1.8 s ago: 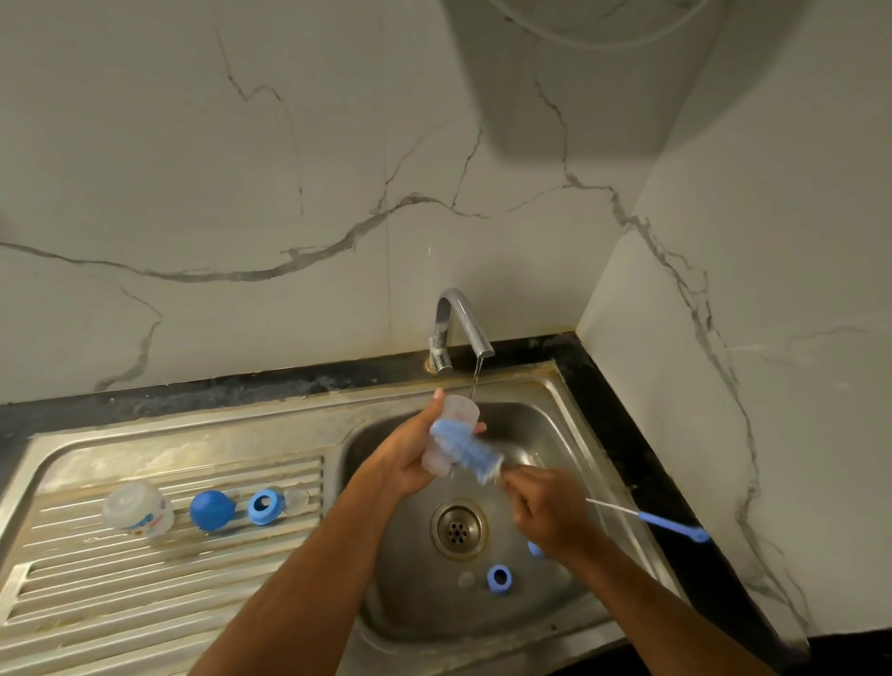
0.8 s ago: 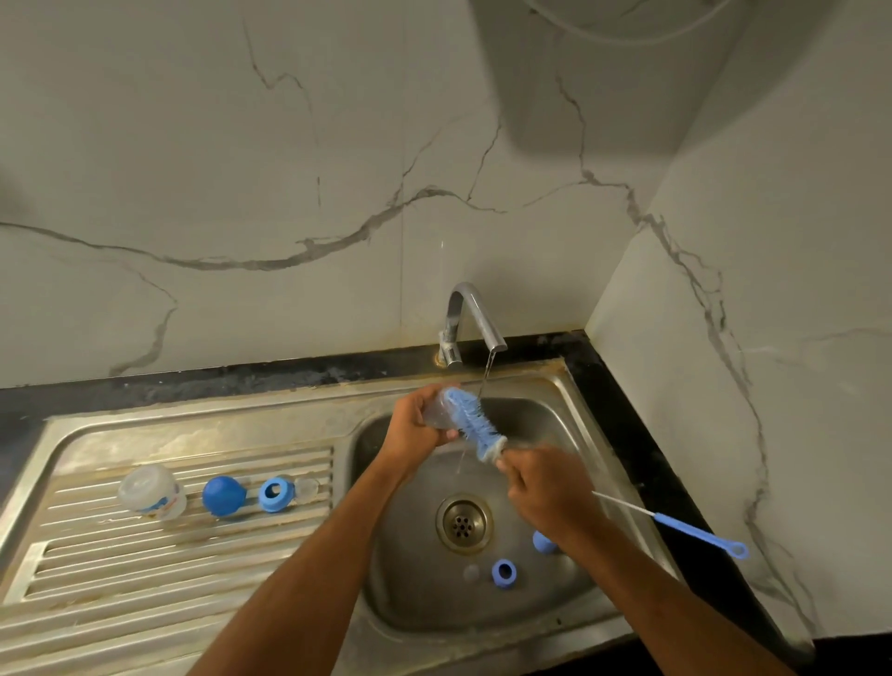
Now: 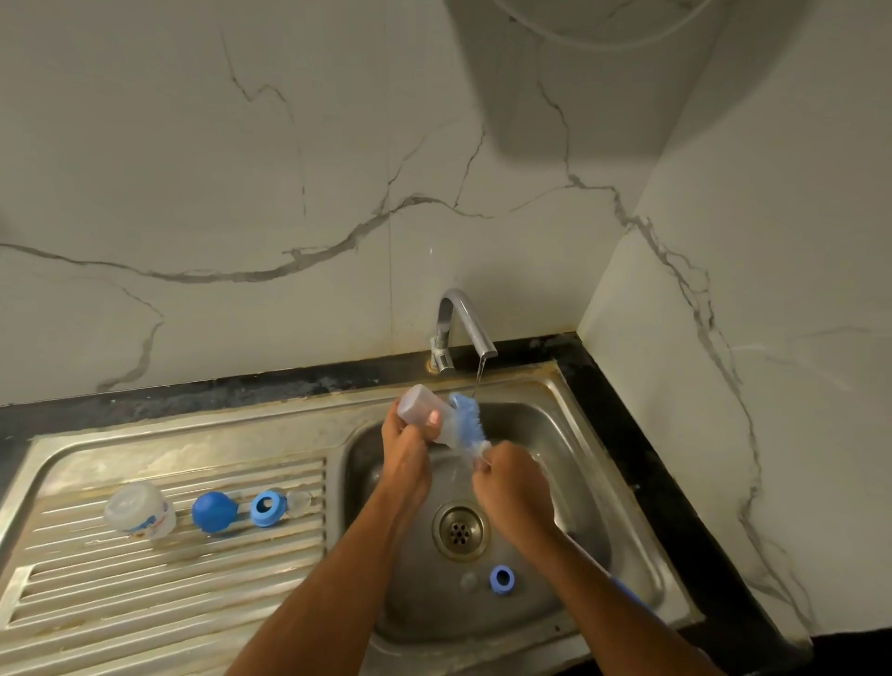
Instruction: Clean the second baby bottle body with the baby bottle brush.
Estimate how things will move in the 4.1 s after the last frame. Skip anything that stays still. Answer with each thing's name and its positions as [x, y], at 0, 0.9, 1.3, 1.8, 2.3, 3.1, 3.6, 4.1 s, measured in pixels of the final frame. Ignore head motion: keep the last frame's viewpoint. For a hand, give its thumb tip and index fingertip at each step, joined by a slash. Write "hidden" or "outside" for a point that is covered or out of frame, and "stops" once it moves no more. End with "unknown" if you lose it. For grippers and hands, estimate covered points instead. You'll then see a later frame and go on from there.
clear baby bottle body: [431, 415] [426, 415] [422, 417] [428, 409] [427, 407] [443, 408] [453, 406] [462, 405]
blue bottle brush: [470, 424] [478, 428] [461, 431] [462, 414] [460, 412] [522, 432] [547, 441] hidden
left hand: [444, 419]/[416, 396] [432, 398]/[419, 395] [425, 414]/[418, 403] [444, 395]/[420, 389] [438, 382]/[415, 388] [434, 388]/[433, 405] unknown
right hand: [478, 458]/[481, 473] [495, 459]/[497, 476] [470, 466]/[473, 469] [470, 442]/[475, 443] [466, 446]/[470, 450] [533, 454]/[533, 474] [552, 471]/[555, 488] unknown

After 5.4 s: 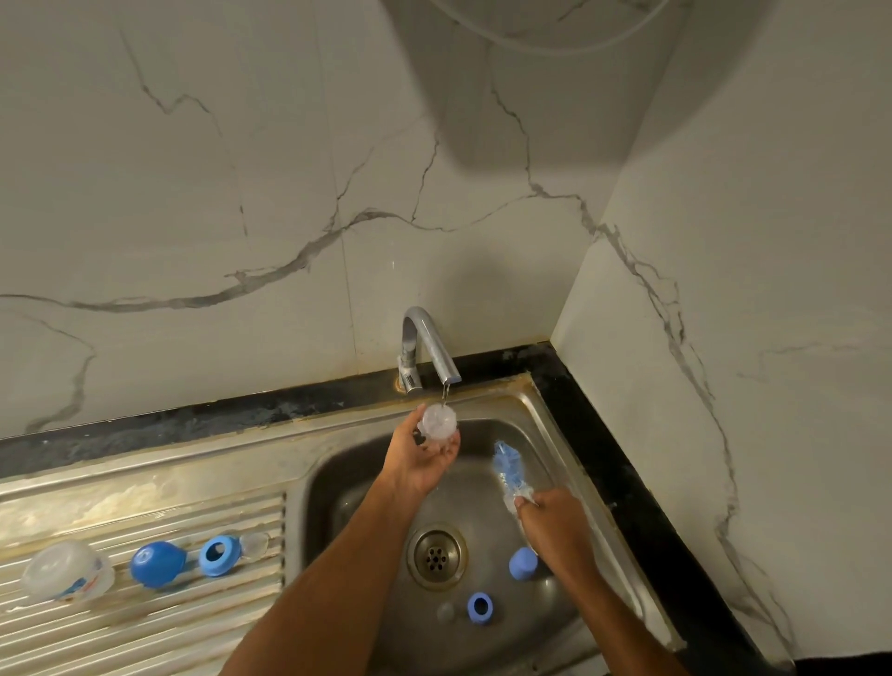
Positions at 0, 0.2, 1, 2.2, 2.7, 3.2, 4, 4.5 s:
clear baby bottle body: [438, 425] [448, 421] [439, 438] [428, 432] [437, 435] [438, 445] [406, 464] [392, 458]
blue bottle brush: hidden hidden hidden [510, 474] [508, 473] [509, 476] [463, 472] [443, 478]
left hand: [429, 408]/[442, 421] [440, 407]/[450, 417] [453, 460]/[432, 419] [449, 452]/[425, 421] [456, 455]/[431, 421] [451, 461]/[432, 428] [425, 477]/[390, 457] [408, 467]/[378, 444]

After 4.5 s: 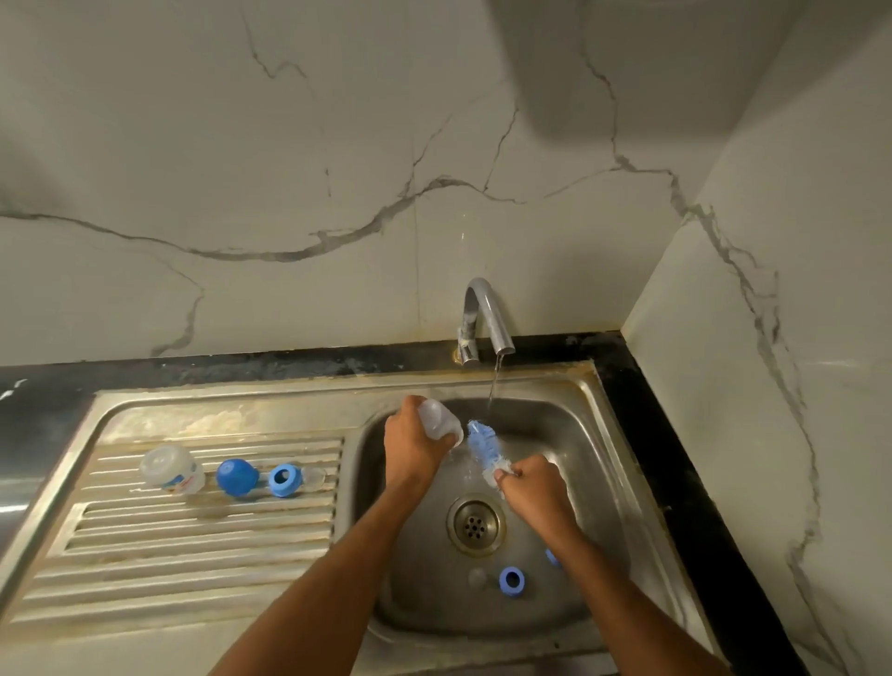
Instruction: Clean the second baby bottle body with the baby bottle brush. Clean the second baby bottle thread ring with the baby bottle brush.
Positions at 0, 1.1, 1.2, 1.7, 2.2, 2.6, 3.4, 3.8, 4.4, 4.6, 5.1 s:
clear baby bottle body: [440, 422] [202, 485] [195, 491] [175, 510] [172, 510] [166, 520] stops
blue bottle brush: [486, 447] [271, 452] [260, 454] [246, 454] [252, 453] [266, 444] [515, 472] [558, 492] [555, 493] [552, 490] [528, 446]
periwinkle blue thread ring: [511, 581] [511, 581] [511, 581] [511, 581] [511, 581] [511, 581] [511, 581] [511, 581] [522, 564] [525, 558] [488, 442]
left hand: [455, 433]/[429, 407] [211, 500]/[165, 472] [203, 505]/[158, 476] [178, 531]/[142, 501] [181, 526]/[134, 499] [185, 499]/[129, 475] [453, 498]/[435, 467] [517, 556]/[502, 528] [519, 582]/[521, 559] [520, 559]/[520, 551] [496, 450]/[489, 441]
right hand: [498, 475]/[516, 499] [286, 481]/[292, 506] [279, 482]/[282, 509] [258, 483]/[263, 507] [263, 482]/[268, 502] [278, 475]/[282, 495] [521, 503]/[528, 530] [567, 523]/[566, 546] [564, 521]/[565, 531] [563, 515]/[565, 525] [538, 477]/[550, 502]

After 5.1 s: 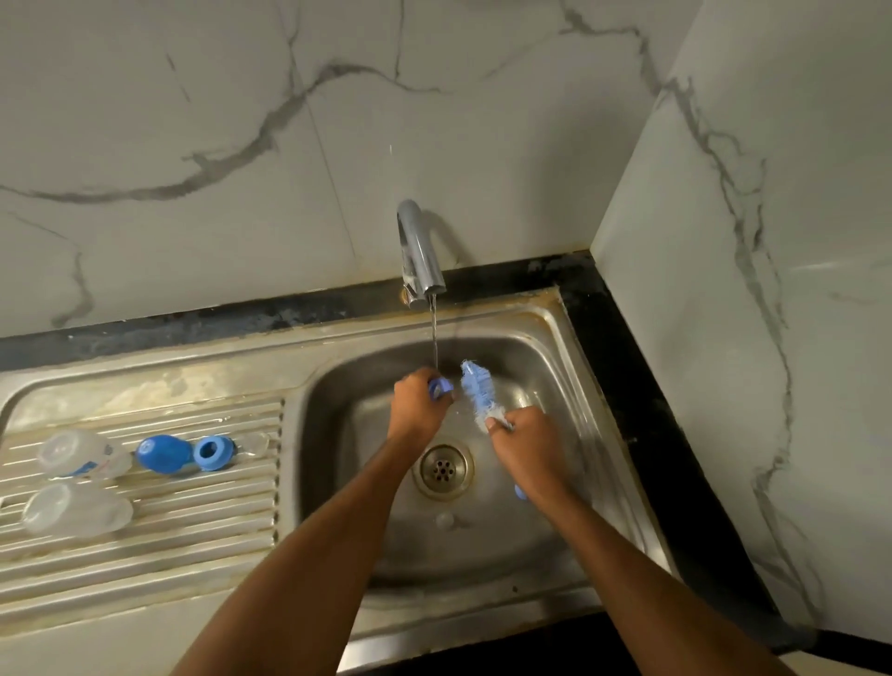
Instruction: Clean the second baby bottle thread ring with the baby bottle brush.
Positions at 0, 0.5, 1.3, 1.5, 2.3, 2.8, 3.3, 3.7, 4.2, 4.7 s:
blue bottle brush: [481, 390] [467, 387] [407, 391] [429, 375] [431, 375] [431, 386] [407, 384] [431, 378] stops
periwinkle blue thread ring: [440, 387] [425, 360] [395, 362] [403, 358] [398, 356] [407, 369] [397, 356] stops
left hand: [451, 395]/[444, 385] [414, 355]/[431, 361] [396, 367]/[408, 364] [398, 363]/[417, 356] [396, 370]/[409, 343] [400, 369]/[412, 360] [392, 363]/[405, 357] [397, 361]/[408, 340] [396, 371]/[410, 358] [400, 368]/[409, 346]
right hand: [493, 422]/[505, 447] [486, 407]/[494, 446] [426, 423]/[430, 399] [459, 396]/[457, 392] [455, 395]/[454, 388] [456, 414]/[461, 395] [424, 408]/[428, 394] [452, 399]/[449, 397] [452, 421]/[458, 391] [458, 400]/[449, 403]

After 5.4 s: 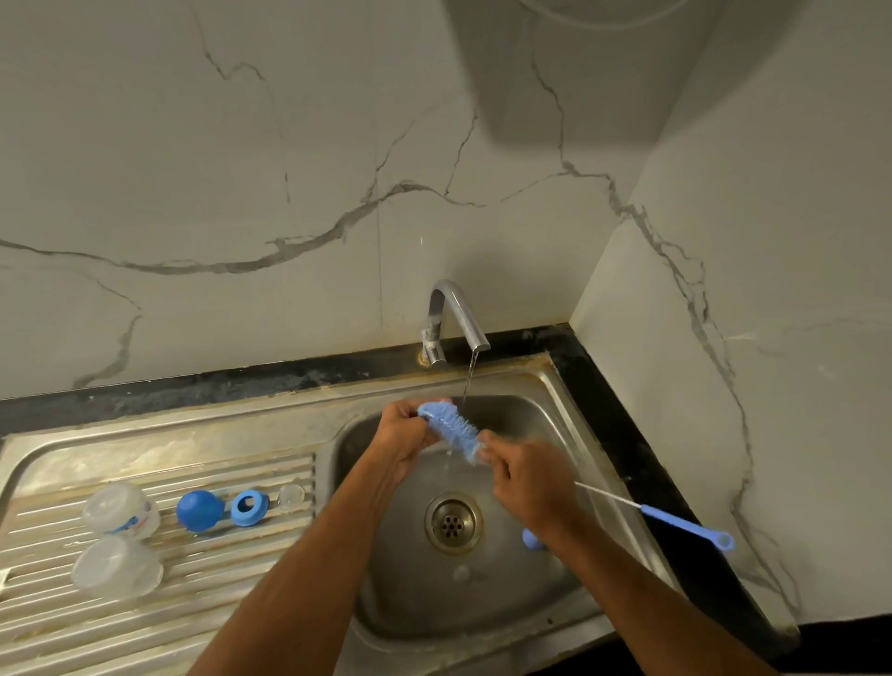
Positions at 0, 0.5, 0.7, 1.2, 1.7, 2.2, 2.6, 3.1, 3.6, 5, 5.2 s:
blue bottle brush: [454, 428] [459, 424] [454, 432] [471, 419] [470, 417] [464, 418] [478, 415] [460, 423] [466, 414] [457, 420] [475, 412]
periwinkle blue thread ring: [431, 413] [436, 414] [434, 420] [448, 423] [447, 424] [452, 418] [457, 425] [442, 422] [451, 415] [468, 414] [459, 419]
left hand: [449, 419]/[447, 410] [445, 426]/[456, 411] [446, 426]/[458, 411] [451, 438]/[458, 414] [447, 435]/[453, 412] [447, 420]/[455, 412] [451, 429]/[454, 417] [449, 431]/[454, 412] [444, 408]/[458, 407] [454, 415]/[471, 421] [455, 408]/[474, 420]

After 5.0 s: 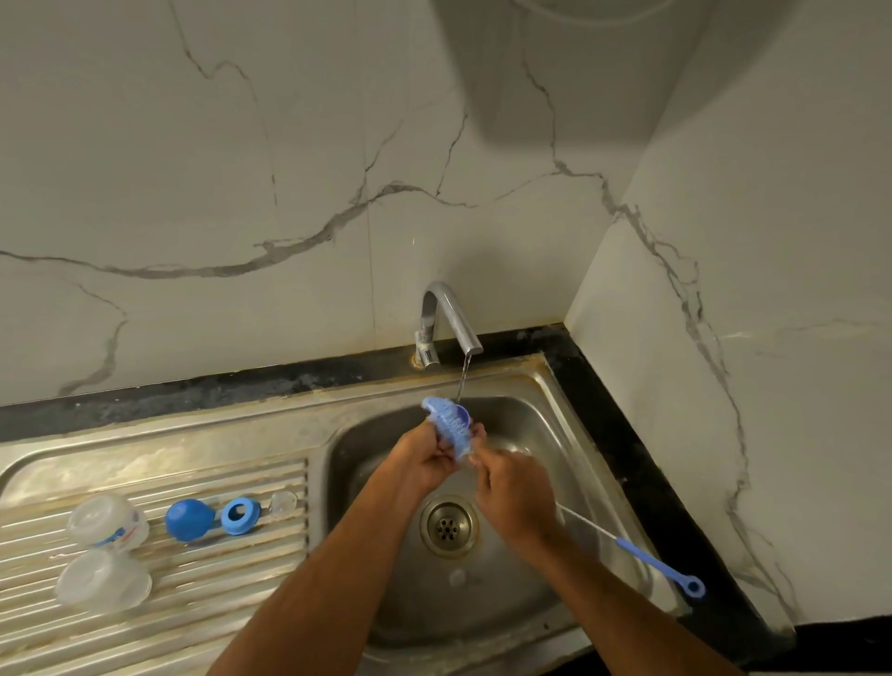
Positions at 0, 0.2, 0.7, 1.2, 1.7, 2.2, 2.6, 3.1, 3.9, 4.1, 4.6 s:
blue bottle brush: [450, 424] [468, 415] [512, 420] [510, 425] [510, 426] [513, 428] [511, 430] [514, 429] [504, 432] [490, 434] [422, 462]
periwinkle blue thread ring: [461, 417] [453, 422] [458, 397] [455, 394] [462, 397] [459, 400] [465, 397] [463, 402] [462, 410] [446, 414] [369, 462]
left hand: [447, 418]/[464, 424] [448, 411]/[468, 423] [453, 396]/[462, 398] [451, 386]/[459, 393] [460, 390]/[459, 391] [456, 422]/[464, 395] [458, 412]/[464, 398] [459, 415]/[465, 403] [467, 421]/[458, 406] [450, 418]/[441, 407] [388, 469]/[375, 458]
right hand: [475, 460]/[472, 438] [491, 451]/[487, 440] [530, 454]/[525, 460] [527, 457]/[521, 463] [527, 458]/[522, 463] [531, 460]/[527, 468] [529, 460]/[525, 467] [533, 461]/[531, 473] [523, 463]/[523, 476] [510, 465]/[506, 472] [451, 488]/[446, 490]

